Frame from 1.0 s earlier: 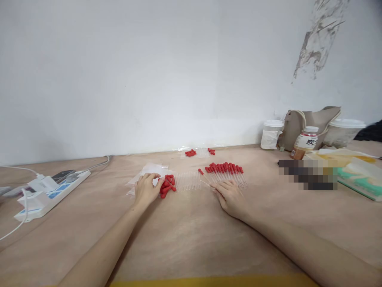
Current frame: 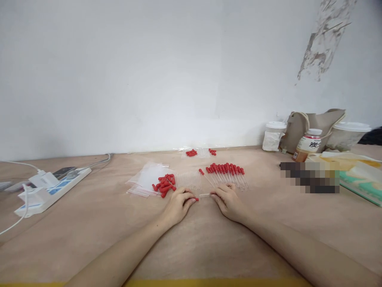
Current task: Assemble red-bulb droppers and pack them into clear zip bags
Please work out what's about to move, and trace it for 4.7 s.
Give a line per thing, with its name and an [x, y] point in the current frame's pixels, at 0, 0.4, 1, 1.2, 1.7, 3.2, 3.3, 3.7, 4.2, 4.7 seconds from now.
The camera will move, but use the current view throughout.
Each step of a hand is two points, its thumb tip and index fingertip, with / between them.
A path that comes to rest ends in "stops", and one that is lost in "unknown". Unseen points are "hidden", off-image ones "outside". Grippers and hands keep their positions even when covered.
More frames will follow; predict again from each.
clear glass dropper tube: [205, 195] [204, 195] [204, 200] [203, 201] [201, 206] [207, 179] hidden hidden hidden hidden
red rubber bulb: [196, 199] [193, 195] [192, 203] [192, 203] [191, 207] [205, 170] stops
clear glass dropper tube: hidden hidden hidden hidden hidden hidden hidden hidden [207, 169] [212, 188]
left hand: [195, 198]/[198, 199] [194, 197]/[196, 198] [197, 203]/[200, 207] [197, 203]/[199, 207] [198, 208]/[199, 210] [193, 204]/[196, 203] [193, 204]/[196, 203] [186, 194]/[186, 194] [167, 187]/[165, 188] [194, 203]/[196, 204]
right hand: [215, 195]/[210, 196] [214, 196]/[209, 198] [213, 198]/[207, 201] [212, 199]/[208, 202] [208, 204]/[206, 209] [202, 176]/[207, 181] [201, 177]/[205, 181] [201, 180]/[204, 183] [208, 174]/[209, 179] [219, 192]/[215, 196]

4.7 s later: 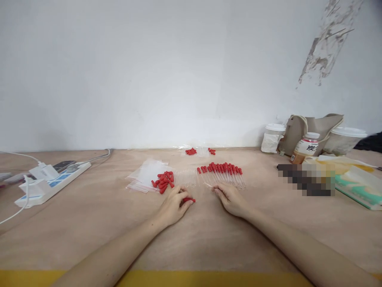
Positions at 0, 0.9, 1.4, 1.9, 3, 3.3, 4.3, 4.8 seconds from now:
clear glass dropper tube: [210, 186] [204, 201] [204, 201] [203, 204] [207, 176] hidden hidden hidden
red rubber bulb: [189, 199] [193, 203] [191, 203] [192, 206] [203, 168] hidden hidden hidden
red rubber bulb: hidden hidden hidden hidden hidden hidden [164, 180] [188, 197]
left hand: [192, 200]/[194, 201] [197, 203]/[199, 209] [198, 203]/[198, 209] [199, 207]/[200, 211] [193, 204]/[196, 202] [193, 204]/[197, 202] [169, 179]/[171, 177] [192, 201]/[191, 197]
right hand: [217, 190]/[213, 194] [212, 199]/[208, 203] [216, 199]/[213, 203] [214, 205]/[212, 209] [207, 172]/[212, 178] [198, 176]/[201, 177] [218, 190]/[212, 189] [212, 192]/[207, 191]

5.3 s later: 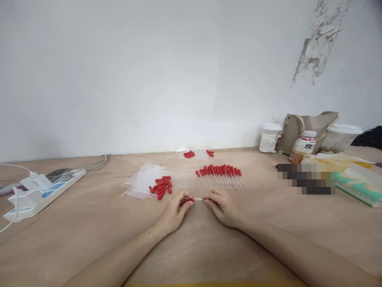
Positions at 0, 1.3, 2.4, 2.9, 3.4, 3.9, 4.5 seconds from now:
clear glass dropper tube: [199, 199] [200, 208] [210, 179] hidden hidden hidden hidden
red rubber bulb: [190, 199] [190, 211] [206, 171] hidden hidden hidden hidden
clear glass dropper tube: hidden hidden hidden hidden [199, 173] [210, 185] [211, 190]
red rubber bulb: hidden hidden hidden hidden hidden [151, 183] [189, 206]
left hand: [191, 201]/[192, 202] [196, 212]/[196, 214] [191, 212]/[193, 212] [191, 212]/[194, 211] [172, 187]/[171, 190] [159, 180]/[156, 185] [192, 208]/[196, 207]
right hand: [208, 201]/[201, 201] [207, 208]/[206, 213] [210, 176]/[214, 182] [198, 178]/[200, 177] [200, 176]/[201, 178] [221, 191]/[216, 190] [220, 194]/[214, 194]

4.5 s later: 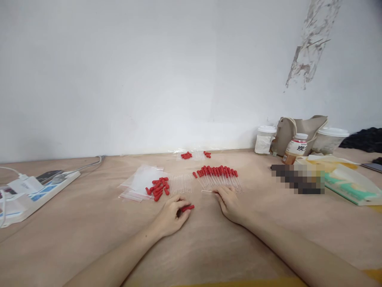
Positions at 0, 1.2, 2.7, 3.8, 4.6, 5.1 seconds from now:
clear glass dropper tube: [208, 191] [200, 206] [220, 179] hidden hidden hidden
red rubber bulb: [187, 208] [188, 208] [217, 170] hidden hidden hidden
left hand: [190, 209]/[194, 208] [194, 208]/[195, 215] [189, 206]/[182, 211] [187, 207]/[186, 209] [157, 177]/[155, 178] [162, 180]/[157, 181]
right hand: [218, 195]/[212, 195] [209, 204]/[204, 207] [219, 174]/[221, 182] [211, 178]/[218, 185] [190, 180]/[194, 181] [191, 181]/[193, 183]

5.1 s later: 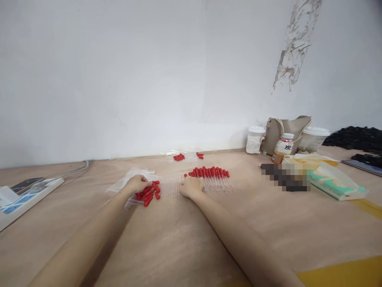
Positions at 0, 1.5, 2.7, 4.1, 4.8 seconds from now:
clear glass dropper tube: [181, 187] [187, 203] [186, 213] [194, 183] hidden
red rubber bulb: [146, 187] [177, 204] [175, 216] [191, 175] hidden
left hand: [153, 184]/[147, 186] [177, 204]/[182, 208] [181, 216]/[182, 218] [176, 210]/[179, 209] [176, 209]/[178, 209]
right hand: [183, 184]/[185, 186] [197, 203]/[194, 205] [192, 210]/[193, 216] [192, 182]/[196, 189] [182, 186]/[184, 185]

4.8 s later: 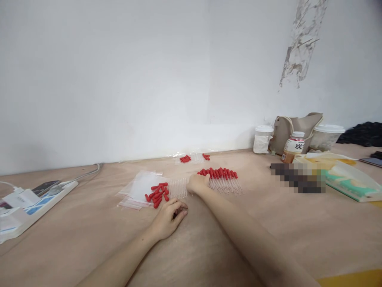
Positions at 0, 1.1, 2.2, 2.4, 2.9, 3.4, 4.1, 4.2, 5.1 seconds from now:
clear glass dropper tube: hidden [210, 192] [194, 202] [193, 203] [192, 207] [194, 213] [192, 210] [198, 204] [198, 185]
red rubber bulb: hidden [164, 177] [183, 204] [183, 205] [181, 209] [183, 216] [182, 210] [188, 197] [195, 177]
left hand: [186, 210]/[188, 211] [169, 182]/[167, 181] [181, 206]/[187, 203] [181, 206]/[186, 205] [185, 210]/[187, 210] [189, 216]/[190, 219] [183, 211]/[187, 201] [181, 209]/[183, 194] [182, 216]/[185, 214]
right hand: [191, 187]/[192, 186] [218, 196]/[213, 195] [201, 202]/[199, 204] [202, 205]/[199, 206] [200, 207]/[198, 210] [202, 211]/[201, 216] [199, 212]/[200, 214] [203, 205]/[204, 209] [196, 181]/[202, 187]

